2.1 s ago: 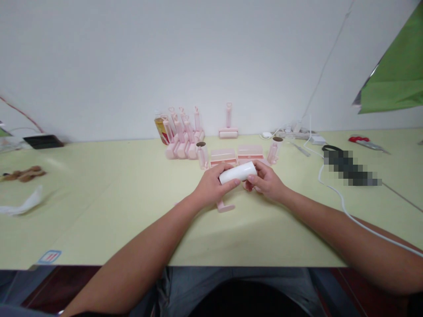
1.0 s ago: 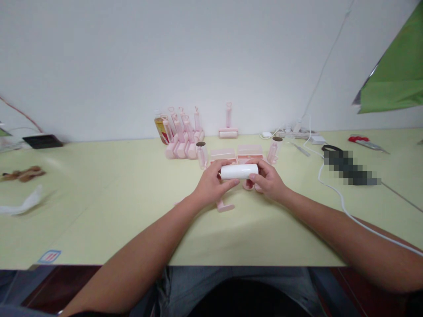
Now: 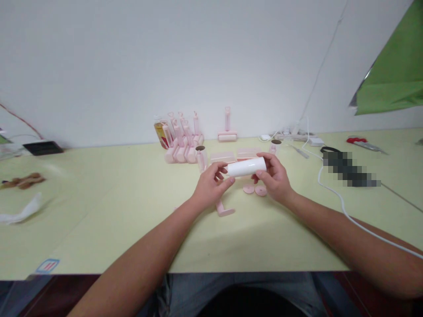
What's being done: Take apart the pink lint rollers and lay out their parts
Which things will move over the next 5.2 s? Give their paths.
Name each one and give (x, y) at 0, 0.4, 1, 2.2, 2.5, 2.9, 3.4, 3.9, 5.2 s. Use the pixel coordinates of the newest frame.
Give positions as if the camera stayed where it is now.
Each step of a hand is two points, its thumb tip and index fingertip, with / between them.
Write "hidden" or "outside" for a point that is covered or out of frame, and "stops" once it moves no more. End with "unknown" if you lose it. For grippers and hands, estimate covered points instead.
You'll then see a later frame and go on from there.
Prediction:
white adhesive paper roll: (247, 167) (258, 157) (249, 173) (253, 178) stops
pink lint roller frame: (222, 207) (222, 207) (222, 207) (221, 200) (241, 192) (247, 190) (248, 195) (249, 193) hidden
translucent pink lint roller handle: hidden hidden hidden (204, 205) (226, 190) (229, 188) (234, 192) (235, 191) (231, 185)
left hand: (233, 180)/(229, 167) (227, 174)/(225, 169) (227, 175)/(227, 173) (218, 206)/(211, 202) (236, 198)/(230, 195) (243, 200)/(236, 191) (244, 201)/(239, 195) (246, 200)/(245, 195) (238, 191)/(228, 195)
right hand: (258, 171)/(259, 156) (268, 159)/(271, 144) (257, 170)/(256, 164) (261, 168)/(260, 170) (249, 176)/(252, 181) (242, 184)/(238, 187) (242, 192)/(234, 189) (243, 192)/(235, 187) unknown

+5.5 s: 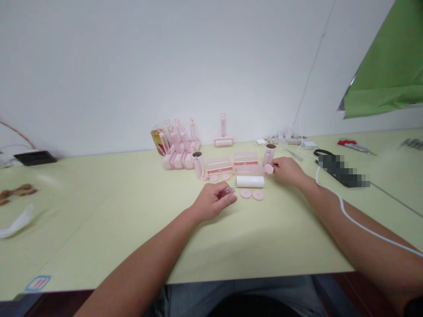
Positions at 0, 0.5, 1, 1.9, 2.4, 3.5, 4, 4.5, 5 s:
white adhesive paper roll: (251, 181) (251, 181) (251, 181) (251, 181) (248, 182) (275, 166) stops
pink lint roller frame: (270, 167) (269, 173) (262, 167) (257, 201) (256, 198) (249, 187) (247, 187) stops
translucent pink lint roller handle: (228, 191) (231, 193) (232, 193) (235, 199) (230, 194) (228, 188) (229, 189) (232, 187) (232, 189)
left hand: (236, 197)/(226, 201) (238, 200)/(228, 203) (239, 201)/(230, 203) (241, 210)/(242, 198) (238, 205)/(236, 194) (233, 196)/(233, 186) (233, 197)/(235, 187) (234, 198)/(237, 183) (236, 198)/(237, 189)
right hand: (274, 168)/(270, 169) (274, 172)/(272, 172) (267, 166)/(264, 167) (247, 188)/(245, 191) (251, 188)/(247, 175) (271, 163)/(279, 154) (251, 187)/(246, 183) (250, 184)/(247, 184) (249, 183)/(248, 184)

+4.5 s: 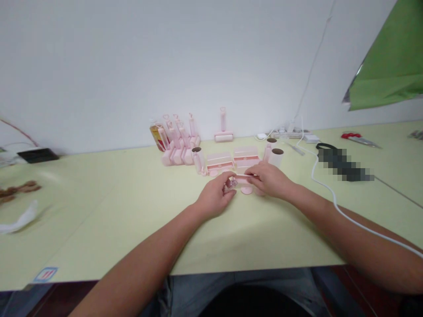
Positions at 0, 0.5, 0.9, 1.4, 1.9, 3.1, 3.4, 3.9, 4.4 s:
translucent pink lint roller handle: (231, 182) (231, 184) (231, 184) (234, 187) (242, 181) (247, 185) (248, 188) (251, 181) (251, 182)
left hand: (233, 193)/(235, 178) (235, 193)/(236, 184) (235, 192)/(235, 185) (238, 195)/(236, 189) (239, 192)/(237, 186) (244, 198)/(231, 199) (245, 206)/(230, 206) (239, 192)/(233, 195) (233, 185)/(235, 204)
right hand: (249, 179)/(246, 179) (248, 178)/(247, 178) (250, 179)/(246, 177) (237, 193)/(239, 193) (247, 172)/(255, 184) (243, 182)/(252, 191) (245, 189)/(254, 195) (249, 182)/(255, 188) (249, 183)/(254, 189)

